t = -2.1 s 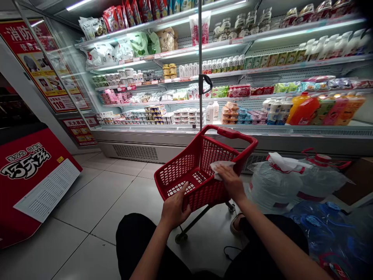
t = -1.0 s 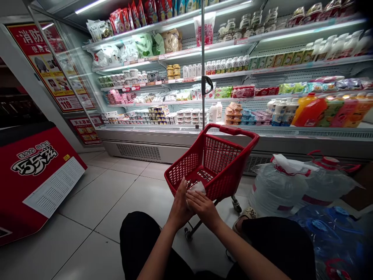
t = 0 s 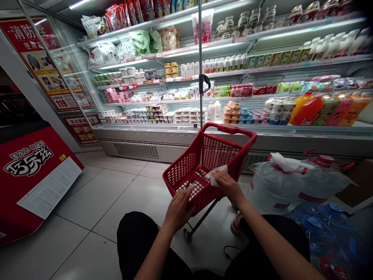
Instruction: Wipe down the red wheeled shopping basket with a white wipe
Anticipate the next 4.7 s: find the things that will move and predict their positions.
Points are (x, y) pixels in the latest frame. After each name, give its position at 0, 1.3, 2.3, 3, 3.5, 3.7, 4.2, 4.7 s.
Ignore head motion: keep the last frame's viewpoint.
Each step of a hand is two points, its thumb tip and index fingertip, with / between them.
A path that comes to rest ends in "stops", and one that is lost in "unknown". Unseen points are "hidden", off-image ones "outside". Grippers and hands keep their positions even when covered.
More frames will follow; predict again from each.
red wheeled shopping basket: (208, 167) (202, 164) (206, 160) (201, 161) (197, 162) (195, 162) (191, 165) (189, 167)
white wipe: (217, 175) (211, 178) (210, 190) (227, 184) (223, 186) (226, 182) (227, 186) (216, 180)
left hand: (193, 206)/(193, 187) (193, 198)/(190, 186) (199, 197)/(203, 180) (202, 200)/(207, 181) (209, 200)/(210, 179) (207, 193)/(208, 173) (199, 190)/(205, 174) (202, 192)/(207, 172)
right hand: (217, 181)/(209, 176) (211, 185)/(203, 179) (209, 193)/(202, 186) (226, 188)/(220, 179) (221, 190)/(214, 185) (223, 187)/(216, 181) (226, 191)/(220, 184) (214, 182)/(208, 173)

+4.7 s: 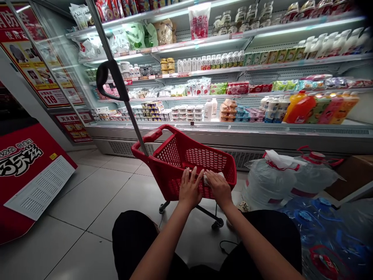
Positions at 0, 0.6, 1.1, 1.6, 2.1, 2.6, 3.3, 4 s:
red wheeled shopping basket: (185, 165) (188, 166) (189, 165) (189, 166) (190, 166) (190, 166) stops
white wipe: (212, 178) (232, 183) (217, 176) (217, 180) (221, 181) (223, 181) (197, 176) (199, 175)
left hand: (199, 190)/(203, 170) (201, 189)/(206, 170) (201, 189)/(206, 170) (201, 190)/(206, 171) (203, 190)/(206, 170) (197, 189)/(203, 170) (191, 186)/(193, 166) (194, 186)/(196, 166)
right hand: (210, 180)/(205, 171) (233, 183)/(229, 174) (213, 187)/(212, 173) (218, 180)/(214, 172) (227, 187)/(221, 176) (232, 189)/(225, 179) (202, 180)/(194, 170) (207, 181)/(199, 170)

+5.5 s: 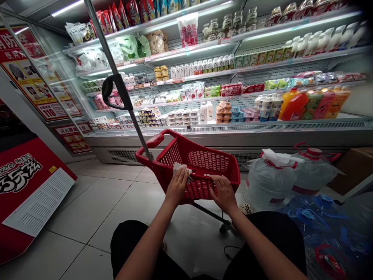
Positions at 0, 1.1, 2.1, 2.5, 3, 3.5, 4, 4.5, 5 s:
white wipe: (181, 170) (187, 175) (175, 174) (179, 184) (181, 183) (172, 187) (181, 190) (172, 195) (169, 190)
left hand: (182, 182)/(188, 169) (192, 194)/(193, 173) (182, 191)/(181, 170) (183, 205)/(187, 182) (193, 208)/(190, 183) (182, 211)/(182, 188) (196, 215)/(195, 190) (171, 200)/(178, 190) (164, 205)/(171, 190)
right hand: (212, 187)/(210, 176) (203, 195)/(202, 177) (203, 199)/(201, 192) (195, 201)/(190, 193) (197, 196)/(195, 181) (204, 202)/(199, 183) (197, 204)/(192, 184) stops

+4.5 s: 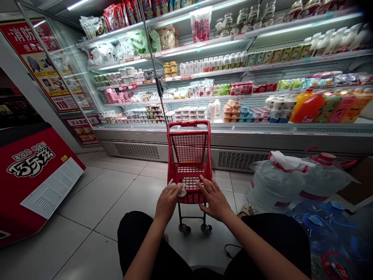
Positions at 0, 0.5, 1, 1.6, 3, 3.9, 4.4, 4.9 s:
white wipe: (178, 189) (175, 184) (197, 189) (174, 187) (194, 190) (196, 187) (216, 179) (203, 188)
left hand: (177, 194)/(183, 185) (170, 198)/(178, 184) (194, 202)/(204, 187) (172, 199)/(177, 184) (187, 202)/(188, 181) (186, 203)/(189, 182) (189, 200)/(190, 182) (192, 203)/(194, 183)
right hand: (202, 200)/(196, 181) (203, 199)/(198, 180) (204, 199)/(200, 179) (195, 203)/(192, 182) (200, 193)/(189, 182) (202, 196)/(189, 186) (222, 188)/(211, 179) (208, 194)/(195, 189)

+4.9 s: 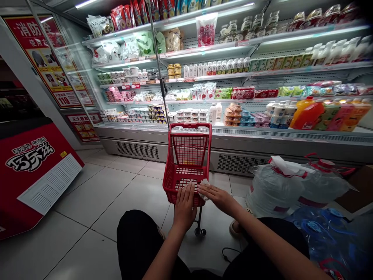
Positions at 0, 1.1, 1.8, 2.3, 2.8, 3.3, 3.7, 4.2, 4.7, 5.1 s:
red wheeled shopping basket: (189, 163) (184, 169) (192, 166) (204, 165) (208, 166) (206, 169) stops
white wipe: (204, 189) (197, 183) (192, 196) (206, 178) (196, 183) (220, 169) (202, 178) (225, 166) (231, 164) (232, 163)
left hand: (193, 204)/(195, 184) (182, 205)/(177, 187) (181, 195)/(176, 179) (177, 186)/(176, 173) (189, 186)/(187, 175) (184, 188)/(179, 173) (199, 190)/(196, 174) (196, 192)/(195, 176) (195, 195)/(194, 178) (193, 197)/(194, 179)
right hand: (209, 196)/(197, 190) (200, 189)/(191, 187) (195, 200)/(186, 198) (213, 185)/(201, 176) (202, 191)/(190, 180) (223, 178)/(213, 168) (207, 185)/(198, 175) (226, 176)/(217, 165) (233, 174)/(224, 162) (235, 172)/(224, 161)

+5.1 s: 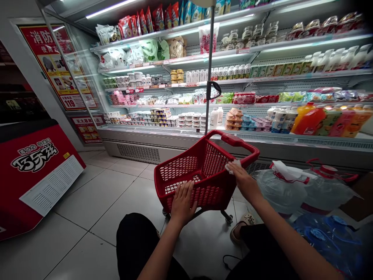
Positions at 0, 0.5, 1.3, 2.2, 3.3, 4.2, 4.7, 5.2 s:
white wipe: (233, 166) (223, 173) (224, 173) (207, 182) (218, 177) (201, 187) (217, 178) (218, 179)
left hand: (194, 200)/(195, 181) (194, 201)/(195, 182) (198, 203)/(201, 183) (190, 203)/(193, 184) (185, 203)/(189, 185) (186, 206)/(190, 188) stops
right hand: (236, 175)/(225, 164) (227, 181)/(216, 172) (229, 183)/(216, 172) (212, 193)/(199, 180) (222, 189)/(210, 176) (207, 201)/(193, 186) (219, 191)/(208, 177) (223, 193)/(210, 180)

